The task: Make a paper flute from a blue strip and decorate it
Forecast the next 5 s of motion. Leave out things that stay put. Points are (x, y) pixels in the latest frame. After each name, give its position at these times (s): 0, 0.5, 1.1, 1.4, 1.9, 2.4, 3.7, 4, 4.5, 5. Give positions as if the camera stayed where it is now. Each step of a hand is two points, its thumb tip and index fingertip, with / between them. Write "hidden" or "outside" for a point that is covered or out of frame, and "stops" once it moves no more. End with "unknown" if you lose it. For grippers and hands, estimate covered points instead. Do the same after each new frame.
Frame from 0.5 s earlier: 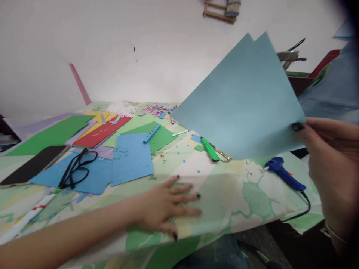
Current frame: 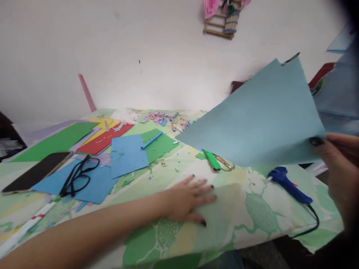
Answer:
light blue paper sheet: hidden hidden (197, 202) (193, 205) (179, 183) (184, 184) (189, 167) stops
green utility knife: (211, 159) (211, 159) (211, 159) (210, 155) (206, 146) (211, 145) (209, 142) stops
gold scissors: (224, 162) (224, 162) (224, 162) (215, 151) hidden hidden (220, 152) stops
left hand: (202, 208)/(213, 191) (172, 158)/(173, 153) (180, 168)/(176, 166) (181, 190)/(181, 172) (169, 165)/(173, 163) (173, 167)/(176, 170) (185, 172)/(190, 169) (175, 177)/(180, 173) (157, 196)/(162, 191) (171, 199)/(174, 192)

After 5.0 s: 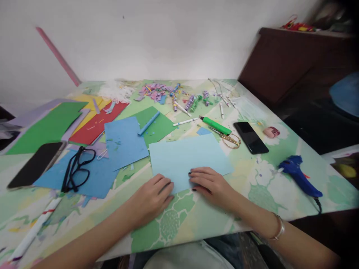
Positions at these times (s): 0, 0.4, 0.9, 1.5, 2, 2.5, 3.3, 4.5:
left hand: (173, 197)/(176, 188) (172, 194)/(176, 190) (161, 194)/(168, 190) (158, 192)/(159, 194) (157, 194)/(158, 196) (155, 191)/(157, 196) (160, 190)/(162, 193) (169, 186)/(172, 194)
right hand: (194, 187)/(189, 183) (192, 185)/(186, 183) (194, 189)/(190, 185) (185, 191)/(179, 189) (165, 191)/(166, 195) (173, 186)/(176, 190) (196, 179)/(197, 183) (223, 170)/(223, 175)

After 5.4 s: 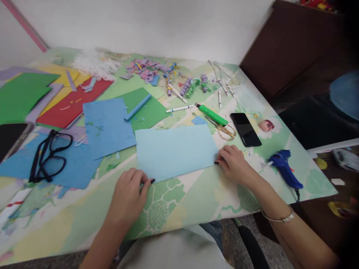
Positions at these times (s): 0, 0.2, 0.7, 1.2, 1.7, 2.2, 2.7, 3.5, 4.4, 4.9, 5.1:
left hand: (149, 178)/(145, 185) (142, 180)/(142, 185) (131, 181)/(138, 180) (161, 179)/(161, 184) (160, 178)/(161, 185) (157, 178)/(159, 183) (154, 178)/(154, 184) (144, 181)/(143, 186) (179, 192)/(178, 174) (188, 173)/(184, 176) (193, 167)/(191, 168)
right hand: (219, 160)/(219, 162) (219, 159)/(220, 162) (219, 159)/(219, 161) (199, 172)/(193, 170) (178, 175)/(176, 179) (181, 174)/(184, 175) (184, 174)/(189, 174) (187, 172)/(194, 174) (191, 171)/(197, 172) (202, 166)/(205, 169) (203, 167)/(206, 168)

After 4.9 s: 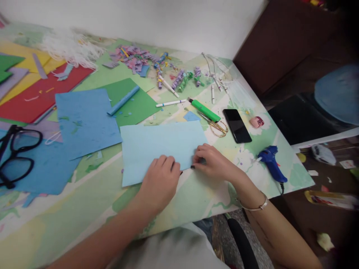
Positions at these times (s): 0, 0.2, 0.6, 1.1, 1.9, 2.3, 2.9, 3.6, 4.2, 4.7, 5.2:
left hand: (178, 172)/(174, 175) (184, 165)/(182, 167) (181, 164)/(182, 167) (176, 168)/(197, 165) (176, 170)/(197, 165) (204, 175)/(210, 162) (204, 180)/(205, 164) (153, 182)/(161, 171) (129, 200)/(137, 179) (123, 202)/(127, 176) (127, 205)/(138, 186)
right hand: (194, 164)/(196, 167) (195, 164)/(197, 165) (204, 162)/(207, 164) (210, 160)/(212, 162) (215, 157)/(217, 161) (215, 157)/(217, 160) (211, 179)/(207, 162) (200, 183)/(198, 165) (175, 197)/(178, 171) (149, 208)/(157, 176) (139, 211)/(154, 176)

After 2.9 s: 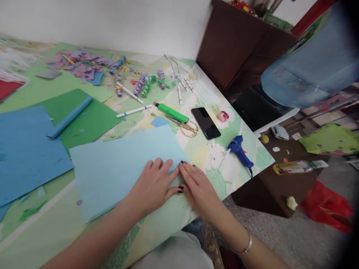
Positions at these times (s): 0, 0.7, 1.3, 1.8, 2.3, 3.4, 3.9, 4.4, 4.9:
light blue paper sheet: (130, 168) (131, 163) (128, 167) (123, 169) (122, 169) (129, 166) stops
left hand: (179, 186)/(179, 168) (121, 205)/(129, 190) (89, 238)/(96, 209) (83, 242)/(82, 209) (91, 243)/(101, 216) (95, 245)/(98, 219) (123, 202)/(121, 193) (165, 172)/(162, 175) (154, 174)/(156, 173)
right hand: (185, 184)/(179, 167) (176, 190)/(172, 171) (150, 214)/(150, 183) (120, 236)/(126, 196) (107, 244)/(122, 198) (174, 185)/(165, 172) (179, 166)/(176, 162) (176, 165)/(177, 169) (185, 159)/(189, 157)

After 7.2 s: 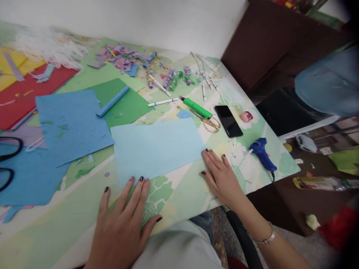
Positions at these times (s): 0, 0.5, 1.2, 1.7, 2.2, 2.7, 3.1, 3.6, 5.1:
light blue paper sheet: (159, 147) (160, 150) (162, 147) (160, 148) (160, 149) (160, 149) (159, 150) (160, 147) (156, 154)
left hand: (155, 212)/(151, 181) (137, 218)/(131, 191) (151, 175)/(150, 157) (154, 172)/(149, 151) (133, 179)/(132, 158) (121, 185)/(125, 163) (124, 184)/(126, 162) (151, 198)/(156, 178) (137, 190)/(147, 184)
right hand: (204, 171)/(201, 153) (203, 172)/(201, 153) (164, 173)/(163, 176) (181, 166)/(182, 167) (195, 160)/(197, 161) (210, 154)/(213, 154) (201, 155)/(201, 156) (165, 173)/(165, 175) (199, 105)/(201, 103)

